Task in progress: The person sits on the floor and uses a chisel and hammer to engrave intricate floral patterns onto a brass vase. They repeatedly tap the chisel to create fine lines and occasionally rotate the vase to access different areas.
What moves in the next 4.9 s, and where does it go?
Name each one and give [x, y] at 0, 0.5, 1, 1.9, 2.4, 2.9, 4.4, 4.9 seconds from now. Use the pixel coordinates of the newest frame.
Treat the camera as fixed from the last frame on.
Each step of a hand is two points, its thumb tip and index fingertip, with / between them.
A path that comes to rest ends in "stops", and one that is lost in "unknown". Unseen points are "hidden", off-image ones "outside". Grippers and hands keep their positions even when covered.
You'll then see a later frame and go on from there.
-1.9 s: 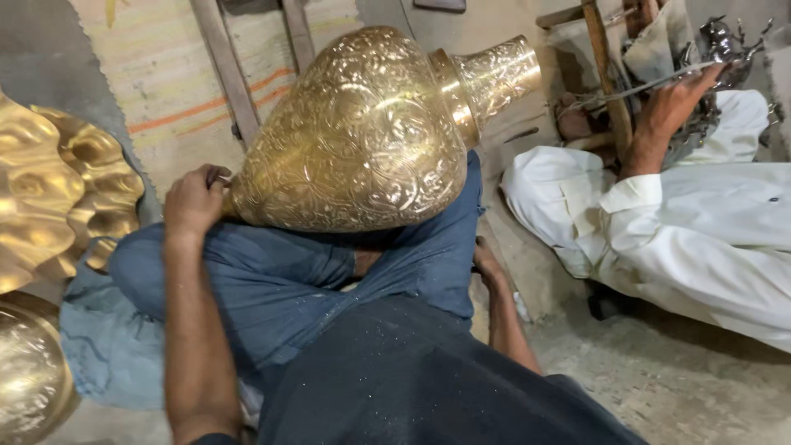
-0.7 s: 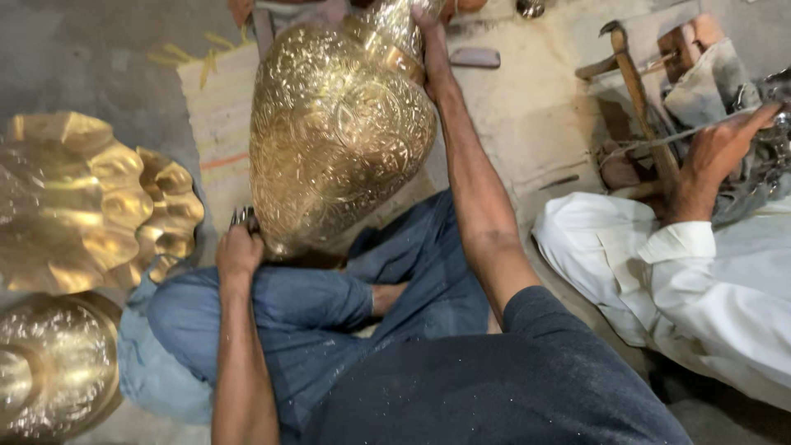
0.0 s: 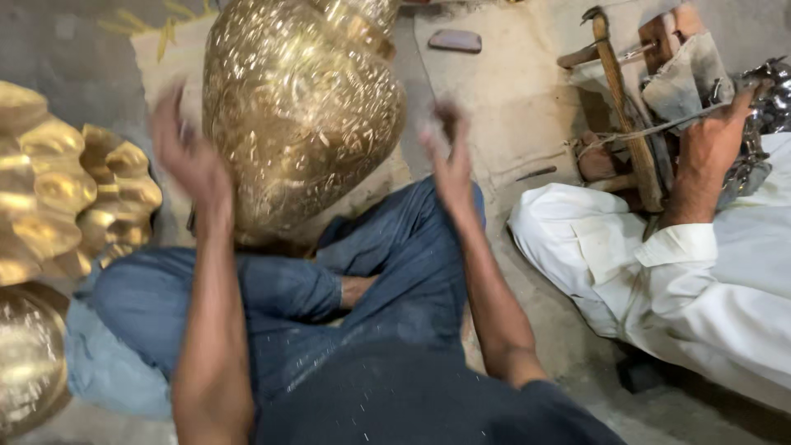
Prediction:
engraved brass vase: [303, 109] [303, 109] [303, 109] hidden hidden hidden [259, 198] [259, 198]
bunch of small steel chisels: [193, 222] [214, 217] [227, 213] [177, 186] [153, 173] stops
left hand: [191, 124]/[182, 70] [214, 204]/[207, 196] [232, 209]/[222, 198] unknown
right hand: [416, 116]/[447, 75] [479, 229]/[501, 212] [466, 302]/[472, 271] [693, 87]/[697, 75] [709, 75]/[700, 79] [610, 37]/[608, 24] [271, 115]/[261, 125] [308, 151]/[312, 150]

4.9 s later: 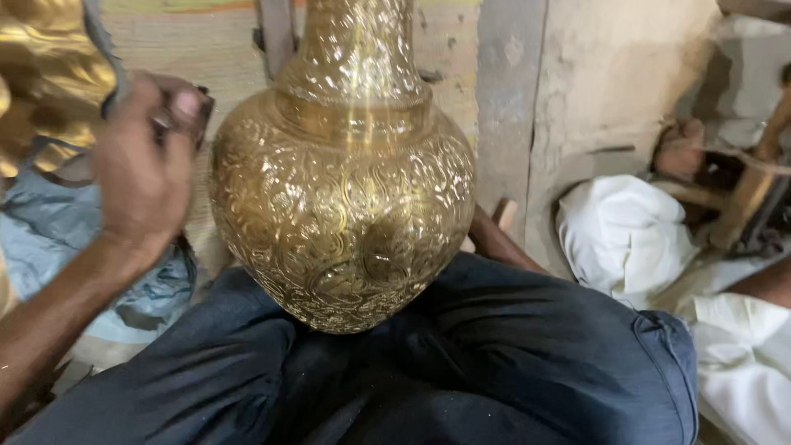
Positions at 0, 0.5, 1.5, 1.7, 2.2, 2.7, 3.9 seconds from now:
engraved brass vase: [344, 185] [344, 185] [337, 193] [332, 192] [324, 188] [335, 192] [335, 192]
dark steel chisel: [188, 114] outside [358, 47] [360, 60] [373, 58] [377, 61] [367, 55]
wooden mallet stick: [502, 222] [479, 229] [454, 94] [442, 91] [440, 43] [434, 35] hidden
left hand: [189, 91]/[190, 106] [257, 42]/outside [365, 68]/[362, 34] [361, 66]/[355, 50] [367, 88]/[372, 45] [371, 97]/[364, 55] [364, 96]/[354, 55]
right hand: [413, 144]/[409, 129] [477, 207]/[522, 199] [421, 31]/[423, 47] [423, 44]/[413, 51] [437, 63]/[449, 62] [498, 59]/[515, 40] [522, 67]/[537, 56]

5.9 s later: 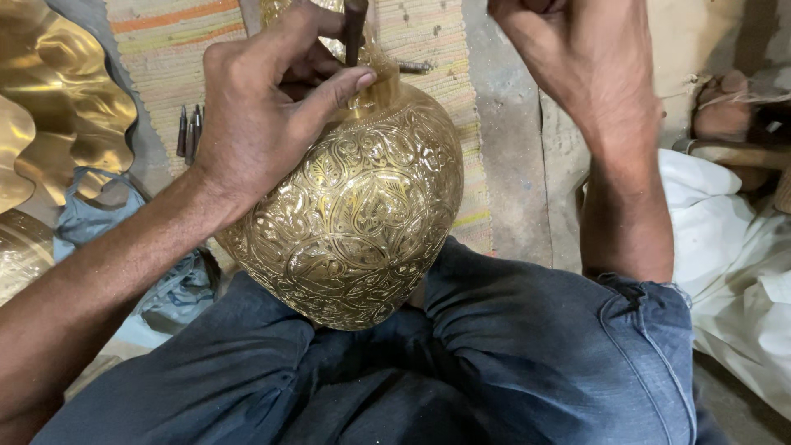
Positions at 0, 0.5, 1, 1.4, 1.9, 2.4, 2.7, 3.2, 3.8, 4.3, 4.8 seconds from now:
dark steel chisel: [353, 37] [353, 45] [351, 38] [347, 36] [345, 34] [342, 31] [342, 30] [334, 33] [334, 24] stops
wooden mallet stick: hidden hidden hidden hidden hidden [518, 7] [479, 6] [418, 5] hidden hidden hidden
left hand: [357, 78]/[341, 43] [357, 76]/[343, 38] [353, 78]/[339, 37] [345, 77]/[336, 31] [341, 73]/[335, 25] [336, 70]/[329, 27] [342, 68]/[328, 32] [335, 68]/[324, 20] [325, 68]/[320, 17] [323, 71]/[317, 22] [324, 74]/[318, 19]

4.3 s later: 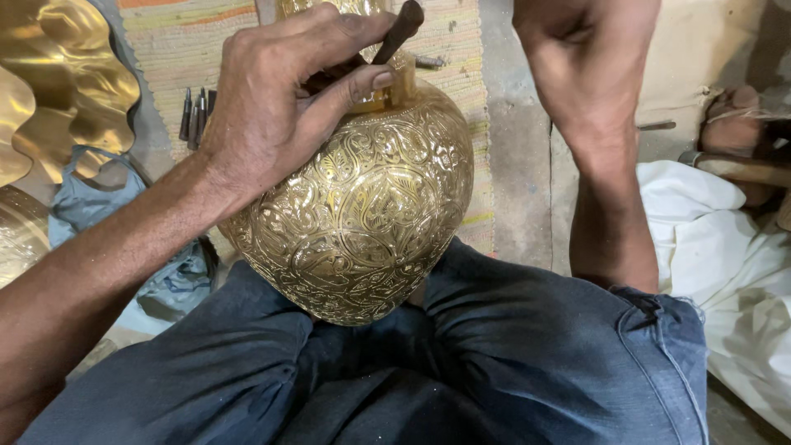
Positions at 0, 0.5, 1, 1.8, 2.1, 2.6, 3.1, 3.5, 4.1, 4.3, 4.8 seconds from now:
dark steel chisel: [394, 40] [395, 40] [392, 45] [340, 21] [349, 28] [349, 28] [357, 34] [357, 35] [357, 42] [361, 46] [351, 22]
wooden mallet stick: hidden hidden [523, 6] [474, 2] outside [553, 10] [553, 13] [554, 15] [462, 12] [460, 17] [499, 5]
left hand: [377, 83]/[378, 35] [379, 87]/[379, 33] [377, 87]/[376, 45] [340, 66]/[331, 15] [343, 76]/[337, 26] [344, 75]/[337, 26] [352, 77]/[349, 29] [348, 82]/[346, 24] [349, 83]/[345, 32] [355, 83]/[345, 41] [348, 62]/[346, 13]
right hand: [540, 14]/[558, 32] [531, 27]/[547, 30] [529, 32]/outside [500, 14]/outside [519, 2]/outside [536, 26]/[558, 23] [531, 30]/[549, 16] [549, 27]/[547, 26] [539, 21]/[558, 28] [521, 40]/[550, 23] [531, 22]/[545, 5]

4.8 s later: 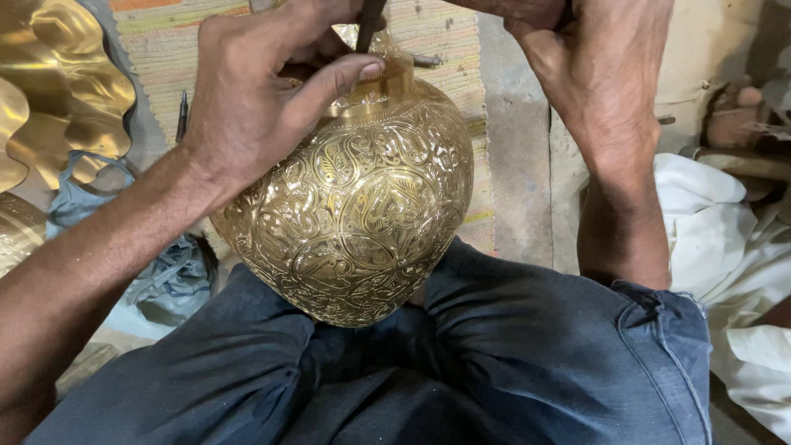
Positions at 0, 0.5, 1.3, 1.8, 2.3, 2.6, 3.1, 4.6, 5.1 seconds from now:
wooden mallet stick: [513, 9] [474, 6] hidden hidden [497, 6] [471, 2] [476, 1] hidden [566, 4]
right hand: [544, 25]/[560, 9] [537, 1]/outside [554, 18]/[558, 11] [554, 12]/[565, 6] [545, 6]/[565, 10] [547, 4]/[568, 11] [546, 12]/[561, 10] [552, 4]/[568, 12] [545, 28]/[555, 18]

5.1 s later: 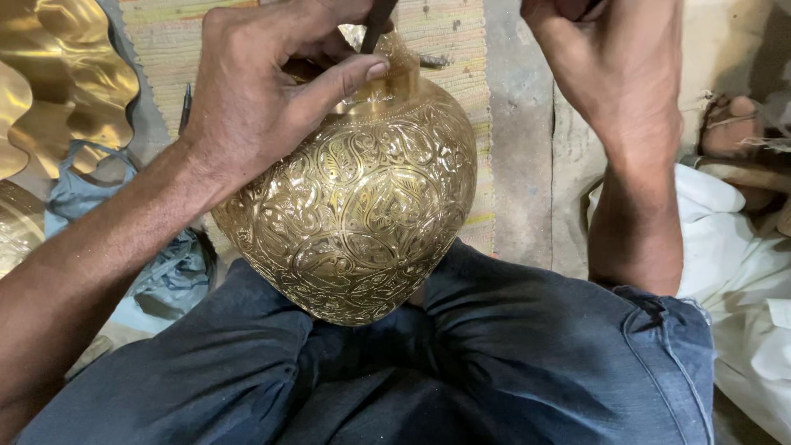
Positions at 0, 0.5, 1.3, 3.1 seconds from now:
dark steel chisel: [374, 28] [373, 29] [374, 27] [322, 20]
wooden mallet stick: [575, 9] [585, 8] [517, 6] outside
left hand: [365, 68]/[361, 14] [360, 64]/[362, 13] [363, 72]/[359, 26] [326, 70]/[309, 19]
right hand: [553, 31]/[563, 22] [553, 22]/[578, 8] [542, 20]/[576, 28] outside

